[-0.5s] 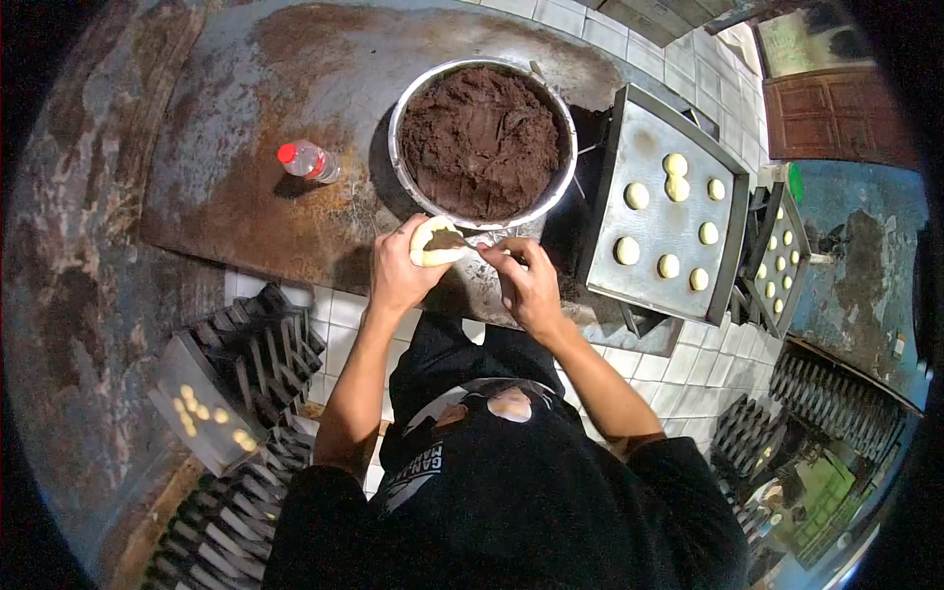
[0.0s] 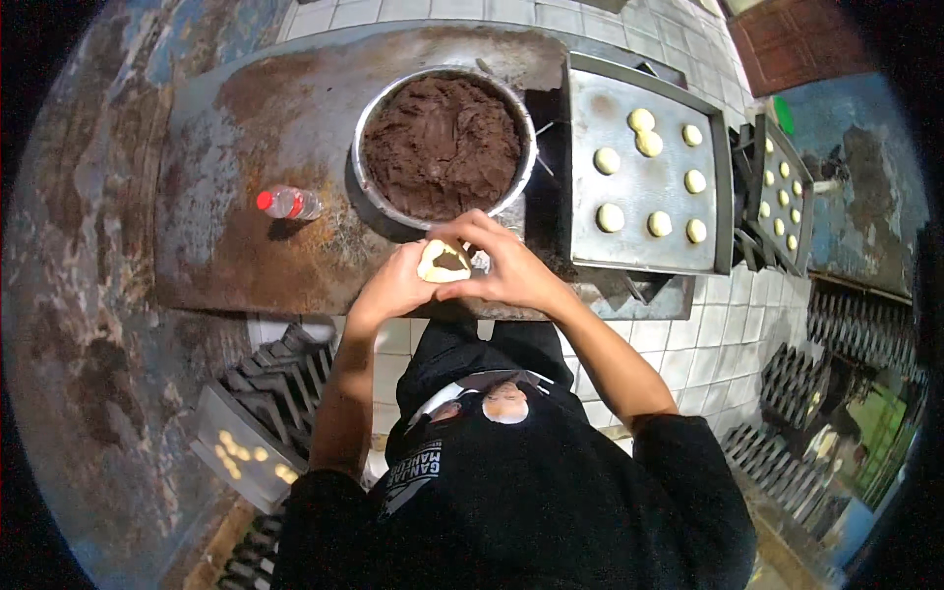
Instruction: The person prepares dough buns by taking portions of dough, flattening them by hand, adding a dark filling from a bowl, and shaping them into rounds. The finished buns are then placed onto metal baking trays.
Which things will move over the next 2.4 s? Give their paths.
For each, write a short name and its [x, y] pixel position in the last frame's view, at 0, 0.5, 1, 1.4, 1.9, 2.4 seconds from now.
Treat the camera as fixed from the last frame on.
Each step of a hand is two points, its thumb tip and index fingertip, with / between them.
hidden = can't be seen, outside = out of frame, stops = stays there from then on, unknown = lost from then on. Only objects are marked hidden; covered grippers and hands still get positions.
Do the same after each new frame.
filled dough bun: [444, 261] [483, 282] [587, 214] [715, 235] [685, 186] hidden
left hand: [457, 282]/[451, 253] [480, 250]/[489, 232] [629, 218]/[602, 169] [757, 256]/[748, 187] [685, 194]/[674, 157] [606, 181]/[575, 124]
right hand: [452, 283]/[449, 232] [469, 302]/[469, 214] [595, 245]/[593, 211] [709, 250]/[695, 219] [697, 206]/[698, 176] [579, 125]/[581, 93]

